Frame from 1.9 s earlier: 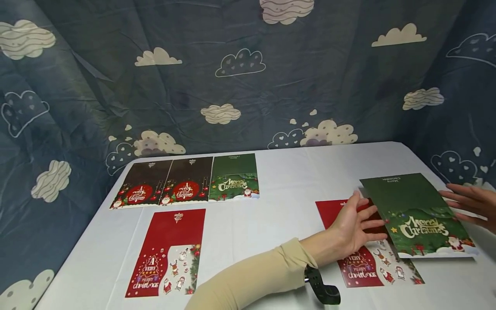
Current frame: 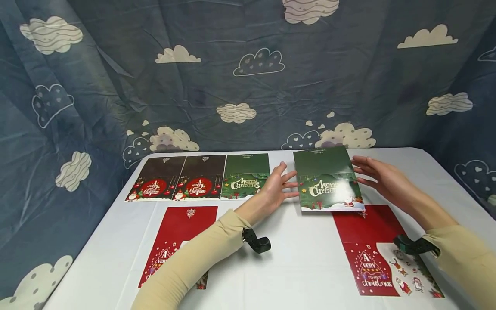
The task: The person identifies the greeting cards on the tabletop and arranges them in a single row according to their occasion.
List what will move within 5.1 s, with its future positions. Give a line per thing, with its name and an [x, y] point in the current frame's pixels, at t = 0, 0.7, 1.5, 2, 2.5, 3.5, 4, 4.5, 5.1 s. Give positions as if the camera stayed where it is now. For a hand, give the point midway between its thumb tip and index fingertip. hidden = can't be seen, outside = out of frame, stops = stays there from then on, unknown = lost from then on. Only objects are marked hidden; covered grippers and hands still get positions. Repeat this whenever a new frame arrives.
green Christmas card: [326, 177] [306, 173] [298, 173] [296, 172] stops
left hand: [291, 164] [275, 157] [275, 157] [273, 156] [273, 158] [253, 171] [224, 183] [190, 195] [160, 222]
right hand: [364, 158] [339, 155] [326, 157] [324, 157] [326, 158] [321, 163] [299, 179] [274, 196] [241, 228]

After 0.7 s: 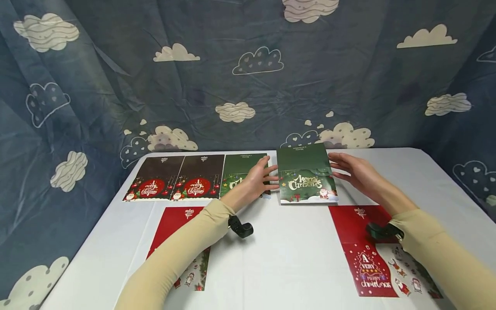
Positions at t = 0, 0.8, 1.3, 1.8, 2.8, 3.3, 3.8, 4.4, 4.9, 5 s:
green Christmas card: [305, 173] [297, 173] stops
left hand: [274, 157] [274, 157] [272, 156] [272, 158] [252, 171] [223, 183] [188, 195] [158, 223] [158, 232] [160, 232]
right hand: [339, 155] [325, 157] [323, 157] [325, 158] [320, 163] [298, 179] [273, 196] [240, 228] [224, 241] [222, 243]

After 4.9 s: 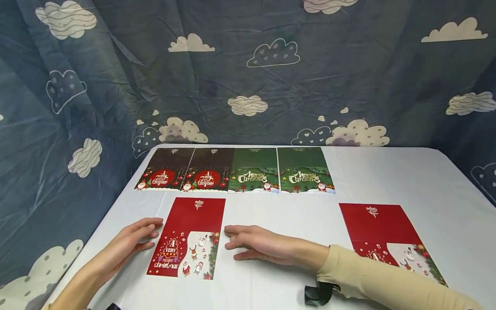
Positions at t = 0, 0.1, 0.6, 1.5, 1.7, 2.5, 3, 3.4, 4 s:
red Christmas card: [189, 235] [189, 235] [191, 237] [191, 225] [196, 220] [225, 203] [245, 194] [260, 189] [282, 184]
left hand: [169, 223] [171, 222] [173, 222] [167, 214] [171, 210] [199, 195] [218, 188] [236, 184] [257, 176]
right hand: [234, 234] [232, 235] [231, 233] [233, 216] [238, 213] [267, 194] [287, 185] [304, 181] [325, 180]

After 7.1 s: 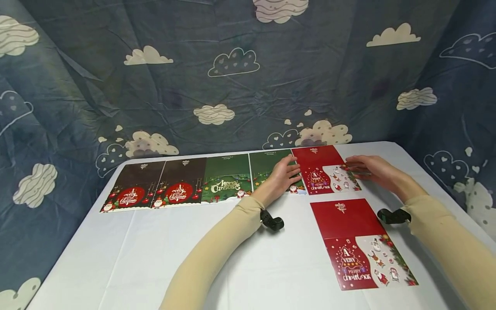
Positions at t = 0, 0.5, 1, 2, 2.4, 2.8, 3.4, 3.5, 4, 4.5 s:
red Christmas card: [360, 239] [360, 239] [360, 239] [360, 239] [360, 239] [360, 239] [364, 241] [365, 239] [372, 227] [380, 211]
left hand: [301, 157] [300, 157] [297, 158] [320, 215] [325, 226] [325, 226] [323, 228] [324, 228] [334, 214] [342, 197]
right hand: [353, 159] [355, 157] [366, 158] [390, 201] [395, 223] [390, 225] [396, 223] [397, 223] [407, 213] [418, 200]

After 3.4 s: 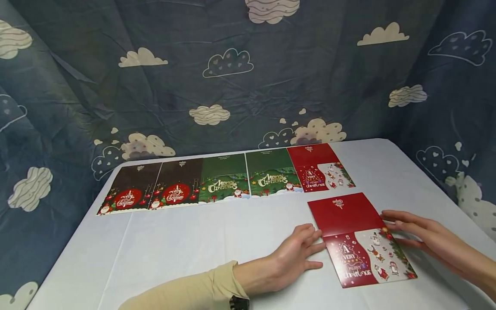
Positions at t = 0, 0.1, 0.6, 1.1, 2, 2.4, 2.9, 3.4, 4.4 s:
red Christmas card: [360, 236] [360, 234] [367, 222] [374, 206] [373, 176] [373, 169] [374, 162] [371, 159] [370, 168]
left hand: [319, 224] [320, 223] [329, 210] [337, 193] [341, 166] [341, 161] [341, 155] [339, 152] unknown
right hand: [389, 218] [391, 217] [400, 207] [410, 194] [409, 162] [408, 153] [404, 145] [400, 141] unknown

